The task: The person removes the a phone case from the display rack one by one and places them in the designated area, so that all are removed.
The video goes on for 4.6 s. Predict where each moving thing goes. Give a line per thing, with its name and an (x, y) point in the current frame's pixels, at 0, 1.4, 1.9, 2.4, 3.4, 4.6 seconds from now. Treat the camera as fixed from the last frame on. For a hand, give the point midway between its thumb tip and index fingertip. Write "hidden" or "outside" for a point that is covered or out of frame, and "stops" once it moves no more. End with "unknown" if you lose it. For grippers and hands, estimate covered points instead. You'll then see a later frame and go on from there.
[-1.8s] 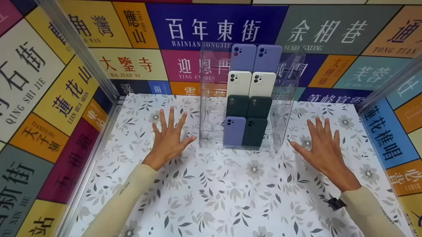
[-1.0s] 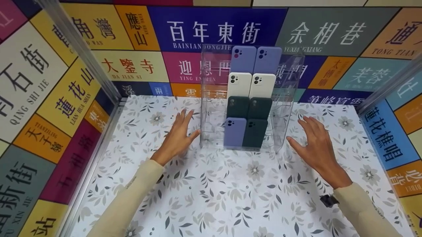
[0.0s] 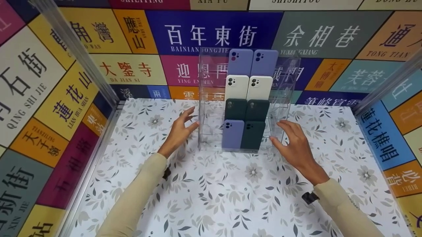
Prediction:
dark green phone case: (253, 136) (253, 136) (253, 137) (255, 135) (235, 154) (205, 172)
right hand: (277, 128) (266, 124) (265, 125) (269, 125) (248, 139) (217, 152)

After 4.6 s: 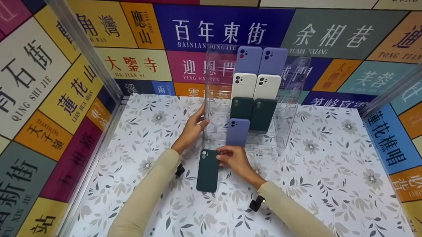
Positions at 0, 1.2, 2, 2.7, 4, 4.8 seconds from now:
dark green phone case: (208, 170) (200, 173) stops
right hand: (221, 151) (212, 153) (217, 152) (237, 150) (257, 130) (254, 122)

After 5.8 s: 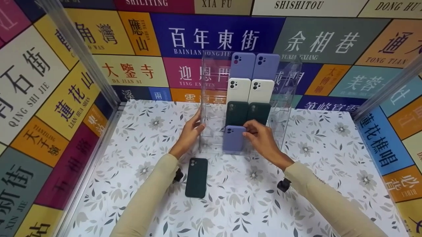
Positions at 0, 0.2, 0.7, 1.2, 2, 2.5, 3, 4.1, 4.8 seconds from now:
lavender phone case: (234, 139) (234, 139) (234, 138) (234, 139) (233, 142) (230, 158) (225, 166) (218, 179) (214, 178)
right hand: (247, 127) (247, 127) (247, 127) (247, 127) (247, 130) (242, 143) (238, 150) (230, 159) (227, 159)

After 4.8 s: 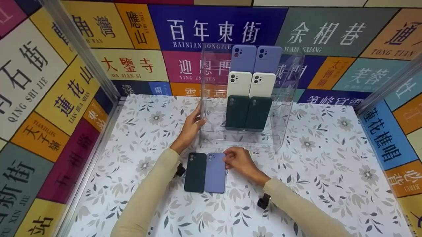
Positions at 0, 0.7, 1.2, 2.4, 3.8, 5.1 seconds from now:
right hand: (228, 154) (231, 153) (244, 150) (269, 134) (277, 100) (273, 100)

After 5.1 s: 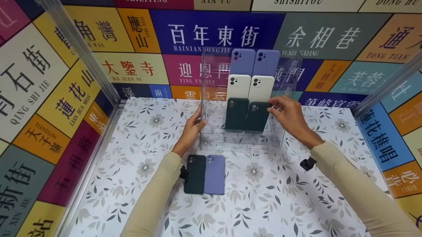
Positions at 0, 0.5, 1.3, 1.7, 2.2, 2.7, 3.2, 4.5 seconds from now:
dark green phone case: (258, 117) (261, 115) (261, 134) (258, 145) (253, 157) (245, 167) (238, 175) (234, 176)
right hand: (271, 103) (277, 100) (275, 118) (272, 128) (266, 138) (258, 147) (250, 154) (245, 155)

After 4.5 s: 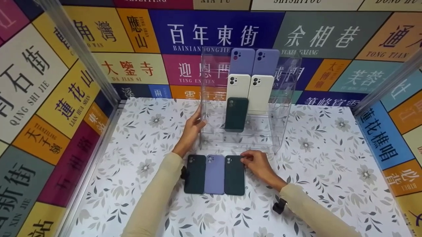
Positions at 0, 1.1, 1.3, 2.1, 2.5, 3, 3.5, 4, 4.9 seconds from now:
dark green phone case: (236, 113) (236, 113) (236, 113) (236, 113) (236, 113) (236, 113) (236, 114) (237, 115) (245, 115)
right hand: (245, 155) (253, 146) (256, 142) (265, 125) (262, 113) (254, 101) (248, 100) (249, 101) (259, 101)

